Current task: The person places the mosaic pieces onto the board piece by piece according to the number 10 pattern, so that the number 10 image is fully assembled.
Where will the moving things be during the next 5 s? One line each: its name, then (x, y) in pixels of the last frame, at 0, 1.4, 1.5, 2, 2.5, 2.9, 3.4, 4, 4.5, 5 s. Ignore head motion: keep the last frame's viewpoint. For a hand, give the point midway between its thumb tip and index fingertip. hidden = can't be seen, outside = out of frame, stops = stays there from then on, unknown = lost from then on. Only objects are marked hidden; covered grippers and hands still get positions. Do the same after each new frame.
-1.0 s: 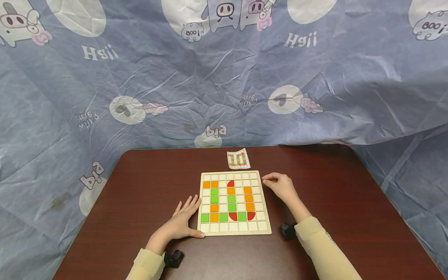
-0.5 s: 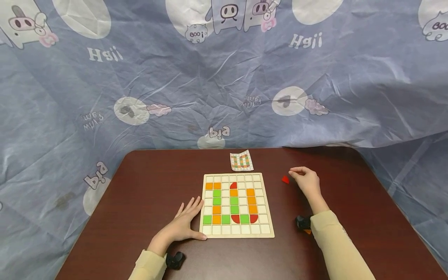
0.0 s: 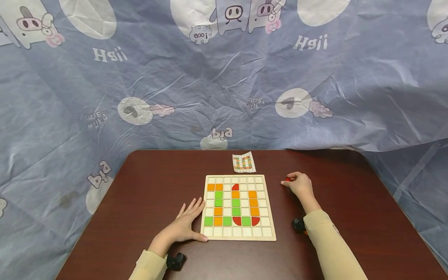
red quarter-circle mosaic piece: (289, 180) (258, 181) (255, 182) (252, 187) stops
orange square mosaic piece: (310, 232) (310, 232) (310, 232) (310, 232) (310, 232) (310, 232) (310, 232) (310, 232) (311, 231) (304, 223)
right hand: (291, 180) (266, 180) (263, 180) (256, 184) (256, 188) (260, 186) (288, 197) (307, 224) (310, 231) (304, 226)

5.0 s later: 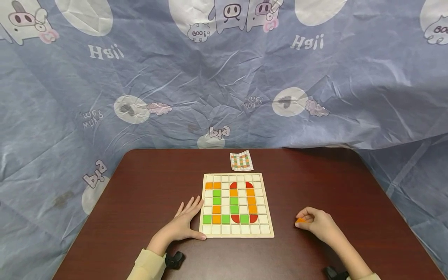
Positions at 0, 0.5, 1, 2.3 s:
orange square mosaic piece: (302, 220) (270, 193) (249, 183) (241, 185)
right hand: (301, 223) (276, 193) (255, 181) (247, 184)

